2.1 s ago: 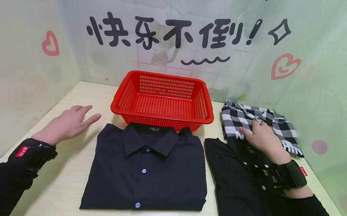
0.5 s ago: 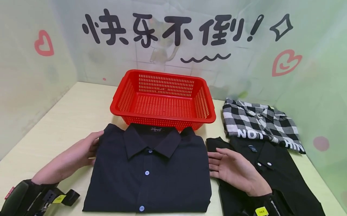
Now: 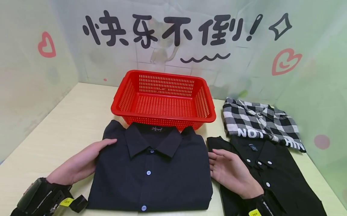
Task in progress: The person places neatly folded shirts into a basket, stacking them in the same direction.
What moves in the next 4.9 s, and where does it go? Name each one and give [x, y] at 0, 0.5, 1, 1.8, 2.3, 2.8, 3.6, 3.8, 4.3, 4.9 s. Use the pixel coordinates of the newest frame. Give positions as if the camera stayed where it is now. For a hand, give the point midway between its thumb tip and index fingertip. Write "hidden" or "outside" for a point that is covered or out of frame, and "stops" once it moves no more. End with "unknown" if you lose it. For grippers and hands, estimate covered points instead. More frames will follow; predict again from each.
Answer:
dark navy folded shirt: [151, 169] [152, 169] [155, 172] [158, 174] [159, 174] [161, 172] [162, 164] [164, 159] [165, 144] [170, 128]
left hand: [120, 139] [125, 145] [127, 148] [129, 152] [127, 153] [127, 151] [127, 143] [126, 140] [126, 128] [130, 113]
right hand: [204, 148] [202, 150] [195, 155] [196, 162] [197, 162] [199, 160] [203, 153] [205, 149] [208, 138] [213, 125]

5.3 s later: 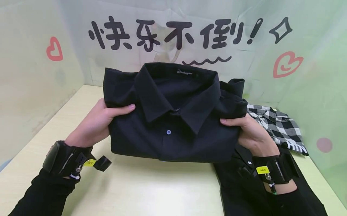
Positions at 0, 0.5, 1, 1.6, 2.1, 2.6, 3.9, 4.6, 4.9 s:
dark navy folded shirt: [173, 117] [172, 101] [173, 93] [171, 93] [168, 92] [169, 97] [171, 105] stops
left hand: [135, 103] [136, 88] [140, 79] [140, 80] [139, 83] [135, 84] [139, 71] [161, 81] [171, 89]
right hand: [216, 116] [207, 101] [203, 89] [202, 89] [198, 91] [197, 94] [195, 91] [201, 98] [209, 99]

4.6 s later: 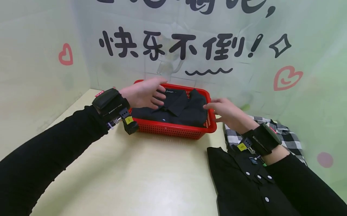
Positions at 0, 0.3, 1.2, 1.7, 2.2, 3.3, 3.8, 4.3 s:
black folded shirt with button-down collar: [262, 191] [262, 191] [262, 191] [257, 192] [251, 194] [248, 183] [247, 184] [233, 183]
left hand: [164, 87] [173, 95] [193, 147] [200, 156] [199, 157] [198, 160] [199, 161] [191, 158]
right hand: [202, 105] [210, 107] [218, 148] [214, 162] [204, 160] unknown

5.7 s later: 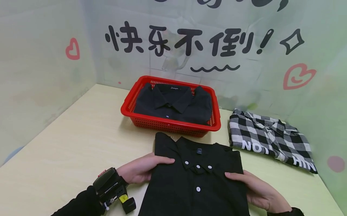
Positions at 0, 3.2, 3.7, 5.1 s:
black folded shirt with button-down collar: [198, 182] [196, 158] [190, 141] [177, 122]
left hand: [172, 161] [160, 140] [154, 124] [145, 106]
right hand: [222, 167] [222, 149] [216, 133] [203, 113]

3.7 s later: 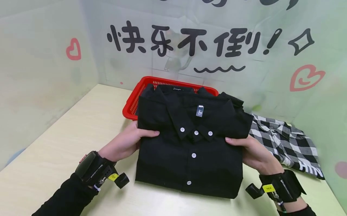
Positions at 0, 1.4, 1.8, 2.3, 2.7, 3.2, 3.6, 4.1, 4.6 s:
black folded shirt with button-down collar: [193, 145] [180, 125] [178, 118] [172, 113] [173, 108] [174, 100] [176, 103] stops
left hand: [156, 127] [147, 108] [146, 102] [144, 98] [144, 93] [147, 85] [151, 86] [149, 88] [146, 89]
right hand: [220, 137] [206, 116] [203, 110] [196, 105] [197, 99] [195, 92] [196, 96] [194, 97] [197, 96]

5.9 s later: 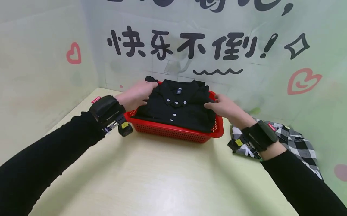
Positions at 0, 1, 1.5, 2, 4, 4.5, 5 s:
black and white plaid folded shirt: [288, 143] [288, 143] [288, 143] [267, 147] [240, 160] [240, 160] [241, 163]
left hand: [153, 86] [199, 146] [221, 148] [216, 147] [213, 145] [217, 146] [224, 154]
right hand: [204, 104] [236, 134] [237, 136] [232, 136] unknown

